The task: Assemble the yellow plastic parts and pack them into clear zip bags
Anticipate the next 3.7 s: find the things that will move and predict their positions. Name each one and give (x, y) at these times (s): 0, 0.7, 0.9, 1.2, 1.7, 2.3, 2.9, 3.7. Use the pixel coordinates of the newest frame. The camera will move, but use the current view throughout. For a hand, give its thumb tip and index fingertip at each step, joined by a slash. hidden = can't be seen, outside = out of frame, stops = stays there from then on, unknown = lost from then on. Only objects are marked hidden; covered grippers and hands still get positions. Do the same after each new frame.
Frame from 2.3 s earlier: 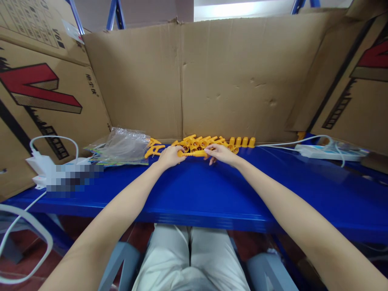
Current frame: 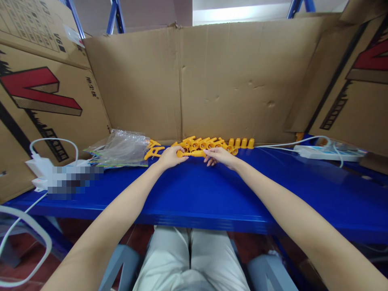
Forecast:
yellow T-handle corkscrew: (182, 154) (182, 154) (182, 154) (182, 154) (182, 154) (209, 125) (217, 129) (218, 137)
yellow plastic sleeve: (199, 154) (199, 153) (199, 153) (199, 154) (199, 154) (224, 125) (221, 137) (224, 141)
left hand: (188, 157)/(184, 154) (188, 158)/(184, 154) (188, 158)/(184, 154) (188, 158)/(184, 155) (189, 158)/(184, 154) (188, 158)/(187, 146) (187, 160)/(188, 159) (187, 161)/(188, 160)
right hand: (202, 151)/(204, 158) (211, 140)/(205, 149) (206, 147)/(203, 147) (203, 155)/(201, 149) (203, 153)/(202, 150) (217, 129)/(222, 123) (224, 142)/(217, 137) (223, 144)/(219, 138)

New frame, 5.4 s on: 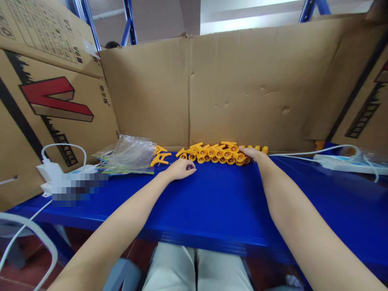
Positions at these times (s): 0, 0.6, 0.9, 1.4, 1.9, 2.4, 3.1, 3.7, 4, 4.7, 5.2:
yellow T-handle corkscrew: (156, 160) (156, 160) (156, 160) (156, 160) (154, 161) (154, 160) (185, 160) (188, 159) (195, 161) stops
yellow plastic sleeve: (242, 150) (252, 152) (258, 157) (259, 157) (259, 155) (259, 152) (216, 163) (212, 165) (212, 163) stops
left hand: (195, 170)/(195, 170) (195, 170)/(195, 170) (195, 170)/(195, 170) (195, 170)/(195, 170) (173, 156)/(175, 155) (162, 164)/(165, 161) (183, 160)/(186, 157) (185, 161)/(187, 158) (194, 164)/(195, 159) stops
right hand: (237, 146)/(235, 147) (252, 149)/(251, 152) (256, 155)/(262, 159) (252, 158)/(261, 161) unknown

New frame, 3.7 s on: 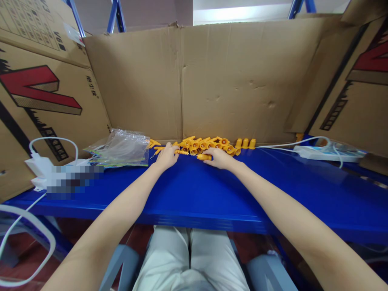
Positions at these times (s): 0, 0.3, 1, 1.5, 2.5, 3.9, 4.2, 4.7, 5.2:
yellow T-handle corkscrew: (181, 152) (187, 153) (184, 153) (184, 153) (184, 153) (179, 143) (186, 119) (191, 129) (191, 136)
yellow plastic sleeve: (204, 157) (204, 155) (202, 152) (203, 153) (202, 153) (194, 138) (195, 120) (194, 137) (193, 142)
left hand: (178, 153)/(180, 151) (186, 156)/(188, 151) (185, 157)/(186, 150) (185, 157)/(186, 150) (188, 157)/(186, 151) (181, 150)/(179, 137) (179, 153)/(180, 146) (182, 157)/(183, 157) (178, 155)/(179, 155)
right hand: (205, 162)/(201, 157) (203, 159)/(198, 154) (205, 159)/(202, 148) (205, 148)/(208, 158) (205, 158)/(205, 151) (198, 135)/(198, 134) (192, 124)/(192, 118) (195, 141)/(190, 136) (191, 142)/(193, 140)

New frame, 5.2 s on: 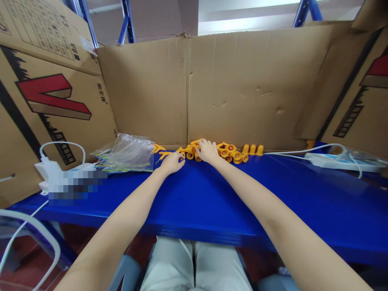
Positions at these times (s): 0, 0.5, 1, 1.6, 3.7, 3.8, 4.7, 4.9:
yellow T-handle corkscrew: (164, 154) (165, 154) (169, 160) (172, 162) (187, 167) stops
yellow plastic sleeve: (246, 150) (246, 150) (246, 150) (246, 150) (247, 150) (247, 150) (255, 153) (247, 142)
left hand: (183, 161)/(184, 160) (171, 159)/(166, 158) (174, 159)/(173, 163) (171, 164)/(174, 161) (185, 169)/(184, 169) (185, 169)/(184, 169) (185, 168)/(184, 167) (184, 168)/(185, 166)
right hand: (197, 147)/(199, 146) (203, 144)/(204, 141) (259, 141)/(258, 138) (261, 160)/(260, 156) (245, 148)/(242, 154) (246, 149)/(243, 155) (249, 155)/(249, 153) (242, 147)/(244, 145)

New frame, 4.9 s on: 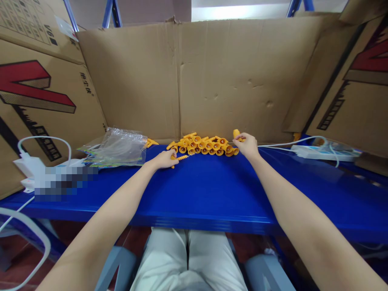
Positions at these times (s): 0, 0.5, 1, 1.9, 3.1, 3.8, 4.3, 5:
yellow T-handle corkscrew: (178, 159) (179, 159) (179, 158) (181, 154) (180, 153) (181, 153) (181, 152) (186, 131)
yellow plastic sleeve: (237, 135) (208, 156) (203, 154) (199, 154) (197, 153) (197, 153) (197, 152) (200, 123)
left hand: (177, 161)/(177, 159) (177, 160)/(176, 158) (178, 160)/(179, 156) (181, 158)/(182, 154) (186, 157)/(180, 152) (186, 157)/(181, 152) (186, 156)/(181, 152) (183, 151)/(178, 138)
right hand: (233, 140)/(235, 139) (211, 159)/(208, 154) (205, 159)/(203, 151) (202, 149)/(203, 152) (202, 146)/(204, 157) (201, 149)/(202, 159) (202, 148)/(202, 159) (198, 121)/(199, 118)

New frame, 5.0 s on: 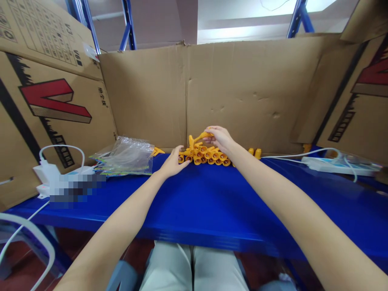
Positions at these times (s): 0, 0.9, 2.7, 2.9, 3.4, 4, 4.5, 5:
yellow plastic sleeve: (207, 134) (197, 148) stops
yellow plastic sleeve: (251, 152) (251, 152) hidden (245, 154) (252, 159) stops
stack of clear zip bags: (125, 158) (125, 158) (125, 158) (125, 158) (123, 154) (119, 152) (124, 156) (124, 156)
left hand: (190, 161)/(185, 148) (188, 168)/(188, 170) (189, 170)/(189, 171) (183, 170)/(183, 171) (152, 167)/(151, 161) (157, 159)/(156, 154) (162, 158)/(163, 158) (166, 148)/(168, 147)
right hand: (205, 131)/(206, 129) (195, 152)/(193, 148) unknown

